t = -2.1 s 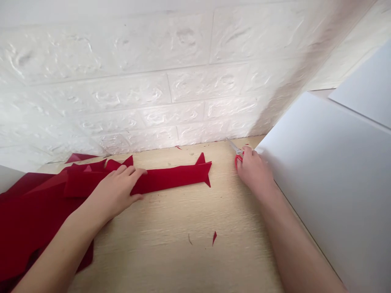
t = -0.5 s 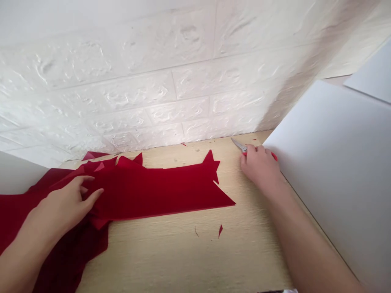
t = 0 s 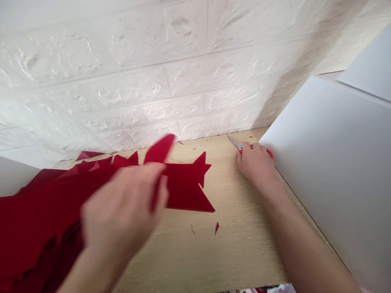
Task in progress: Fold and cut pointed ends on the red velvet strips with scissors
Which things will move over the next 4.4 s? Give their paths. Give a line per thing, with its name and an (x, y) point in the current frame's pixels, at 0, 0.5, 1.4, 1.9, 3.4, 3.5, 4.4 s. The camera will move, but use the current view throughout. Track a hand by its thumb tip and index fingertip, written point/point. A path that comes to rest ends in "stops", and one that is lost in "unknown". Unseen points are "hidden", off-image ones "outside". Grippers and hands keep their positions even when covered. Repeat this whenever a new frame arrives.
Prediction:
red-handled scissors: (243, 149) (245, 150) (240, 148) (226, 154) (237, 155) stops
red velvet strip: (171, 183) (176, 188) (207, 197) (196, 192) (200, 193) stops
left hand: (158, 185)/(155, 161) (157, 180)/(145, 172) (194, 186)/(195, 174) (178, 187)/(182, 177) unknown
right hand: (241, 152)/(244, 150) (241, 152)/(244, 150) (238, 152)/(236, 155) (219, 150)/(219, 142) (204, 154)/(204, 158) (205, 153)/(204, 157) (202, 155)/(202, 161)

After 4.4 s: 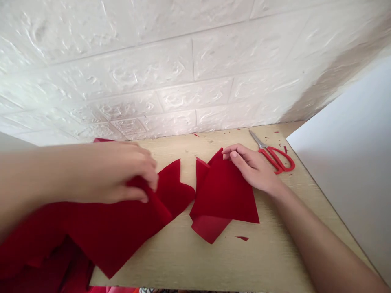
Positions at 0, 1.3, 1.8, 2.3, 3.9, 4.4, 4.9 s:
red velvet strip: (224, 194) (253, 194) (213, 192) (187, 190) hidden (170, 234) (169, 236)
right hand: (228, 151)/(224, 156) (268, 128)/(260, 158) (345, 109)/(290, 131) (225, 178)/(224, 164) (291, 124)/(256, 137) (235, 165)/(219, 164) outside/(216, 248)

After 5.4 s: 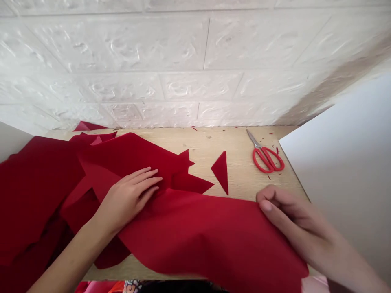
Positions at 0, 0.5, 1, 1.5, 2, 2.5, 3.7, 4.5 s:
red velvet strip: (202, 232) (192, 198) (235, 197) (208, 196) (206, 198) (183, 182) (226, 201) (229, 210)
left hand: (158, 188)/(161, 178) (127, 147)/(125, 139) (225, 172)/(226, 164) (244, 210)/(232, 191) (141, 166)/(135, 170) (133, 146)/(119, 135) (275, 211)/(274, 181) unknown
right hand: (259, 199)/(263, 221) (237, 165)/(240, 172) (264, 147)/(263, 155) (264, 188)/(265, 190) (267, 199)/(279, 207) (252, 190)/(257, 185) (289, 199)/(274, 210) (210, 176)/(194, 181)

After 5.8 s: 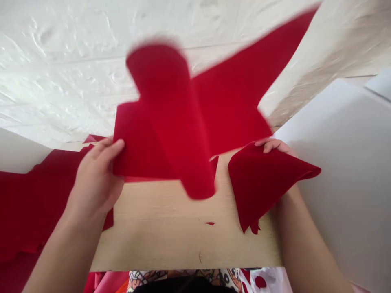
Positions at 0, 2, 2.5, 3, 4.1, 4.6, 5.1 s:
red velvet strip: (263, 179) (241, 179) (240, 180) (239, 181) hidden hidden hidden
red velvet strip: (183, 122) hidden hidden (141, 169) (146, 167) (169, 109) (162, 190)
right hand: (273, 149)/(265, 156) (241, 156)/(243, 159) (241, 157)/(241, 159) (241, 160)/(240, 160) unknown

